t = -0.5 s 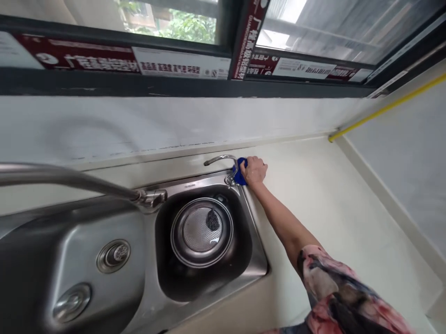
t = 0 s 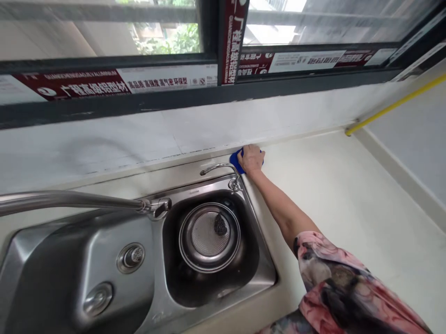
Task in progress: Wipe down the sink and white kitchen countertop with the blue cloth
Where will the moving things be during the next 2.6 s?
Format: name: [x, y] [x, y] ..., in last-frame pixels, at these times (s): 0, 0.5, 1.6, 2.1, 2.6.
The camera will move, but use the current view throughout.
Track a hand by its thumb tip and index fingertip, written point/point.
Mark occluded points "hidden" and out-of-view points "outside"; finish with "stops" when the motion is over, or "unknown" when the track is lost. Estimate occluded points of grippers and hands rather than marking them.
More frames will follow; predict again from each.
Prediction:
blue cloth: [237, 161] [252, 198] [192, 197] [167, 229] [162, 287]
right hand: [242, 151]/[244, 152] [255, 190]/[258, 186] [190, 201]/[195, 191] [166, 234]/[167, 221] [168, 299]/[161, 282]

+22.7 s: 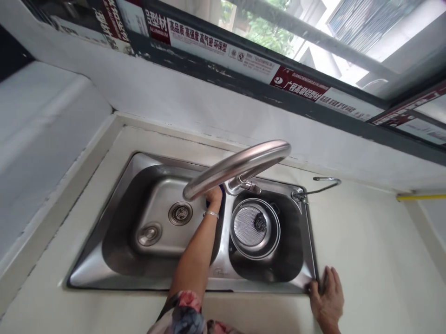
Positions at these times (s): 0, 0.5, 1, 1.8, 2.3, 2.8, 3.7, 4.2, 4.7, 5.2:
blue cloth: hidden [218, 201] [206, 198] [222, 213] [225, 202] [222, 192] [200, 268] [215, 242] [221, 188] [217, 227]

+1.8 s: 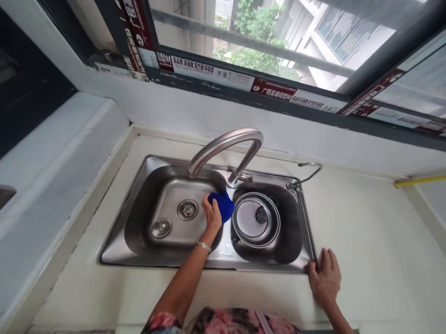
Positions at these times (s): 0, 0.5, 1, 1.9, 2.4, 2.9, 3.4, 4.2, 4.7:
blue cloth: [222, 205] [225, 197] [223, 189] [205, 254] [218, 231] [221, 184] [219, 219] [219, 205] [217, 201]
left hand: [212, 201]/[209, 194] [228, 196]/[221, 192] [220, 182]/[214, 181] [207, 257]/[206, 246] [222, 234]/[216, 226] [225, 183]/[217, 180] [223, 211]/[217, 204] [228, 205]/[215, 198] [227, 203]/[217, 196]
right hand: [312, 260]/[322, 248] [314, 264]/[327, 251] [315, 263]/[327, 250] [311, 259]/[321, 246] [309, 260]/[323, 246] [310, 261]/[324, 246] [310, 259]/[323, 245] [277, 237]/[281, 229] [267, 225]/[266, 228]

